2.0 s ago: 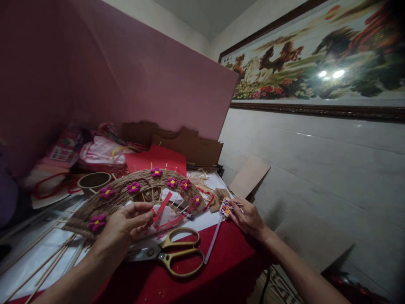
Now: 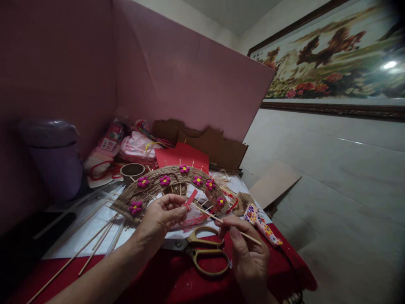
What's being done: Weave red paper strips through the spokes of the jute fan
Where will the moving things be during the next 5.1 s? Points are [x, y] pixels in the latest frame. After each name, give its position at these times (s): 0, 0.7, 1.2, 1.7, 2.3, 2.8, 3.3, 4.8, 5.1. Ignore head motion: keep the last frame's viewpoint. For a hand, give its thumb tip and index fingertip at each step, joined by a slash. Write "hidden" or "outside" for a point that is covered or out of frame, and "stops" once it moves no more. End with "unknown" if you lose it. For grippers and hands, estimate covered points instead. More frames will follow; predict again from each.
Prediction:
wooden skewer: [227, 225] [220, 226] [214, 241] [205, 241] [252, 231] [248, 210] [249, 211] [277, 218] [236, 241]
right hand: [234, 230]/[225, 223] [227, 233]/[218, 227] [218, 254]/[210, 242] [215, 264]/[206, 254] [251, 237]/[247, 227] [254, 216]/[249, 212] [253, 215]/[248, 211] [278, 216]/[274, 212] [243, 251]/[236, 243]

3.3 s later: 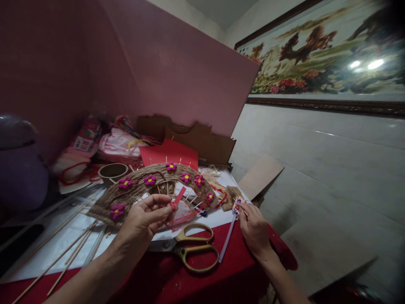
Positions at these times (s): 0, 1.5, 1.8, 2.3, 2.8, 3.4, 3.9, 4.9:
wooden skewer: [237, 204] [262, 209] [222, 238] [208, 244] [207, 248] [200, 252] [197, 251] [196, 254]
right hand: [241, 208]/[236, 205] [263, 208]/[259, 204] [230, 248]/[223, 240] [212, 254]/[204, 244] [211, 257]/[202, 246] [205, 270]/[198, 258] [203, 274]/[196, 261] [203, 279]/[196, 272]

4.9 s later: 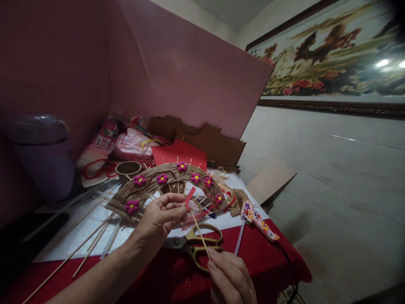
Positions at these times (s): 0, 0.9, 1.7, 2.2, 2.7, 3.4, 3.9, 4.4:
wooden skewer: [208, 252] [205, 251] [206, 244] [233, 235] [219, 225] [203, 214] hidden hidden
right hand: [216, 276]/[208, 269] [213, 277]/[205, 271] [214, 269]/[209, 258] [237, 227]/[224, 227] [200, 216]/[192, 213] [208, 219]/[199, 224] [196, 223]/[191, 224] [195, 225]/[189, 227]

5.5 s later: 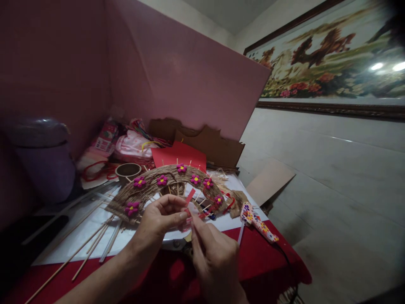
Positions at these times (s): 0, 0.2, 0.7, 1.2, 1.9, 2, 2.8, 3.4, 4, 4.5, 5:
right hand: [198, 228]/[191, 213] [198, 231]/[191, 214] [201, 228]/[196, 215] [199, 230]/[192, 216] [203, 232]/[195, 217] [204, 230]/[197, 215] [199, 231]/[190, 218] [199, 231]/[190, 218] [202, 229]/[195, 216] [199, 231]/[191, 216] [204, 229]/[199, 217]

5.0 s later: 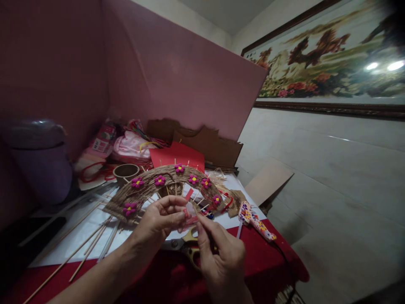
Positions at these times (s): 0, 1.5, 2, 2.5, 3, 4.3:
wooden skewer: [201, 223] hidden hidden hidden hidden [252, 221]
left hand: [189, 215]/[186, 204] [192, 221]/[193, 220] [191, 215]/[189, 212] stops
right hand: [201, 228]/[196, 217] [199, 224]/[194, 226] [229, 214]/[226, 221] [223, 204]/[217, 208] [195, 224]/[190, 221] [240, 209]/[223, 225]

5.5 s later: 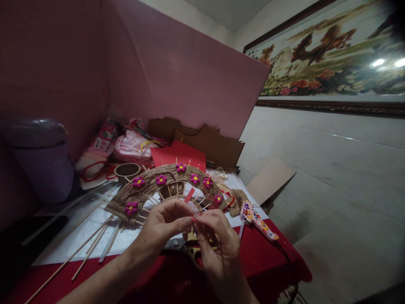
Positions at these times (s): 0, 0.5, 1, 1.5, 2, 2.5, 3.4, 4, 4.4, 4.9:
red paper strip: [189, 197] [189, 197] [189, 197] [190, 197] [187, 202] [186, 203] [186, 202] [188, 199] [185, 204] [185, 202]
left hand: [194, 219]/[194, 216] [189, 213]/[189, 210] [189, 207]/[190, 209] [189, 207]/[188, 208] [186, 202]/[180, 200] [179, 202]/[175, 198] [183, 203]/[181, 204] [191, 205]/[186, 213] [182, 197]/[179, 204] [170, 187]/[167, 187]
right hand: [199, 228]/[193, 223] [200, 226]/[196, 223] [201, 224]/[196, 223] [206, 222]/[202, 222] [213, 211]/[211, 215] [201, 226]/[195, 228] [194, 215]/[191, 215] [196, 202]/[191, 199] [193, 192]/[188, 194] [195, 200]/[194, 199]

